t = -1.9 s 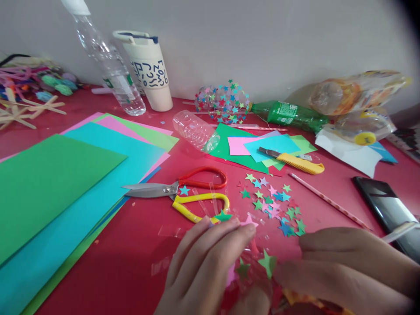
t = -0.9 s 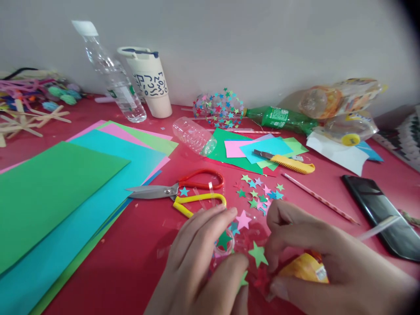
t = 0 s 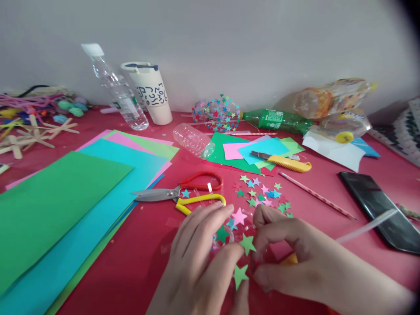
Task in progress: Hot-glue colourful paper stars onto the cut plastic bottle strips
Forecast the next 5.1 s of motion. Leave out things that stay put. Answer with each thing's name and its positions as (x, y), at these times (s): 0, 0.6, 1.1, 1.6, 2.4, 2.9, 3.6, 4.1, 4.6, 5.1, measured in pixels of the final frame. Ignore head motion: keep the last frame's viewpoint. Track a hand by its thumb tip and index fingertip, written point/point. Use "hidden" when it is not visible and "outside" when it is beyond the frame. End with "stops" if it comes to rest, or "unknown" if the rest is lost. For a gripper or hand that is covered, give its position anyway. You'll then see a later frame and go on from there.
clear plastic bottle top cut into strips with paper stars: (224, 239) (221, 250) (220, 251) (220, 252) (220, 243) (221, 242) (220, 240) (219, 241) (222, 239) (234, 242)
left hand: (227, 264)/(242, 257) (200, 240)/(201, 216) (196, 226)/(202, 208) (194, 220)/(199, 206) (197, 215)/(202, 207) (197, 214)/(202, 210) (192, 207)/(197, 205) (188, 198)/(193, 198) (211, 213)/(207, 196) (218, 223)/(217, 208)
right hand: (255, 274)/(260, 276) (251, 269)/(270, 272) (252, 269)/(268, 275) (253, 257)/(250, 264) (287, 234)/(266, 241) (304, 226)/(314, 240) (299, 213)/(334, 241) (300, 206)/(286, 220) (260, 239)/(248, 223) (287, 248)/(276, 258)

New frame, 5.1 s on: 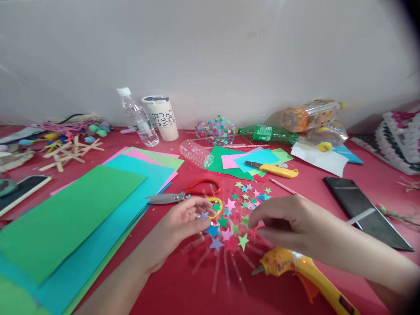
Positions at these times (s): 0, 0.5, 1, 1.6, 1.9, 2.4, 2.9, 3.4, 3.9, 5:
clear plastic bottle top cut into strips with paper stars: (224, 227) (225, 227) (225, 226) (225, 226) (219, 222) (221, 219) (219, 198) (213, 202) (213, 210) (212, 211)
left hand: (212, 213)/(213, 205) (214, 213)/(213, 204) (213, 213)/(213, 203) (213, 208)/(212, 204) (188, 188)/(198, 191) (199, 205)/(206, 202) (196, 220)/(201, 197) (223, 221)/(217, 208) (221, 225)/(203, 211) (219, 222)/(208, 209)
right hand: (263, 230)/(254, 237) (264, 232)/(259, 240) (251, 230)/(251, 234) (254, 228)/(249, 225) (253, 208)/(256, 208) (250, 216)/(241, 209) (257, 206)/(250, 190) (259, 218)/(250, 206) (276, 216)/(266, 214) (258, 226)/(247, 215)

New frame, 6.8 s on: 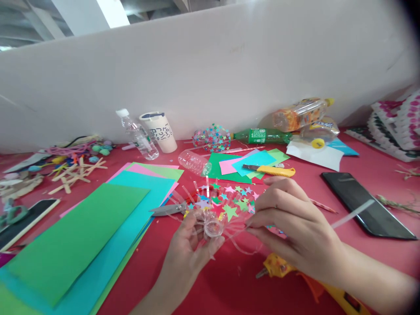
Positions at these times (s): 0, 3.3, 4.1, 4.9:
right hand: (257, 223)/(252, 232) (251, 224)/(241, 227) (248, 233)/(240, 242) (268, 188)/(267, 182)

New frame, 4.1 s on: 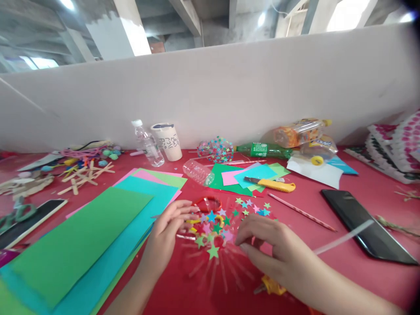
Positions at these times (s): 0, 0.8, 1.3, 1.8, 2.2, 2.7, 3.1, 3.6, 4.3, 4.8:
left hand: (186, 212)/(189, 206) (183, 206)/(182, 221) (179, 205)/(177, 221) (180, 205)/(179, 221) (180, 205)/(180, 220) (181, 204)/(181, 220) stops
right hand: (248, 244)/(240, 252) (269, 202)/(268, 195) (261, 205)/(259, 197) (260, 204)/(257, 195) (262, 203)/(259, 195) (256, 211)/(253, 204) (254, 215)/(252, 208) (254, 215)/(252, 207) (259, 217)/(256, 218) (253, 219)/(255, 217)

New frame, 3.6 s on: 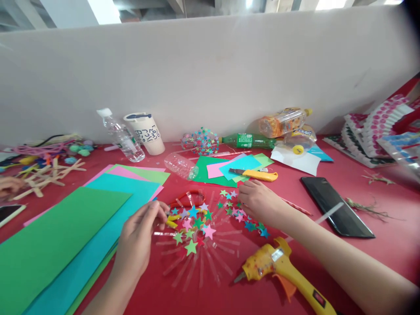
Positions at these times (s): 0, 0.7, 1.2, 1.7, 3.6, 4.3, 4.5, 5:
yellow hot glue gun: (276, 263) (276, 263) (276, 263) (276, 263) hidden (278, 259) (275, 260) (274, 208)
small lavender paper star: hidden hidden hidden hidden (208, 300) (158, 220) (162, 221) (179, 238)
left hand: (158, 204)/(161, 220) (158, 204)/(159, 221) (158, 205)/(160, 222) (158, 205)/(161, 222) (203, 302)/outside (153, 225)/(156, 231) (158, 226)/(163, 230) (176, 243)/(181, 251)
right hand: (237, 207)/(235, 199) (242, 209)/(239, 210) (236, 211)/(238, 209) (239, 208)/(240, 210) (218, 298)/outside (286, 278)/(291, 274) (285, 272)/(294, 276) (261, 241)/(253, 235)

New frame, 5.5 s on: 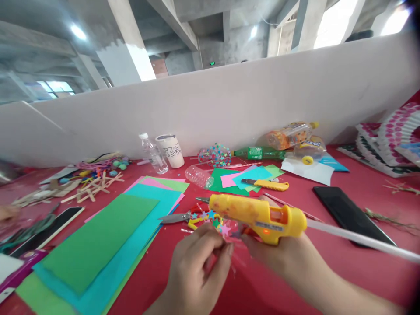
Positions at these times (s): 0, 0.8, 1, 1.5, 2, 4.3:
yellow hot glue gun: (261, 219) (266, 215) (262, 225) (260, 224) (257, 225) (276, 282)
small lavender paper star: (205, 221) (204, 218) (197, 211) (200, 213) (201, 213) (226, 246)
left hand: (228, 248)/(232, 259) (202, 222)/(205, 235) (196, 215)/(197, 231) (200, 216)/(201, 230) (199, 219)/(199, 232) (222, 252)/(225, 271)
right hand: (240, 239)/(244, 233) (242, 227)/(237, 229) (245, 245)/(232, 229) (244, 242)/(235, 239) (236, 239)/(227, 231) (283, 280)/(306, 298)

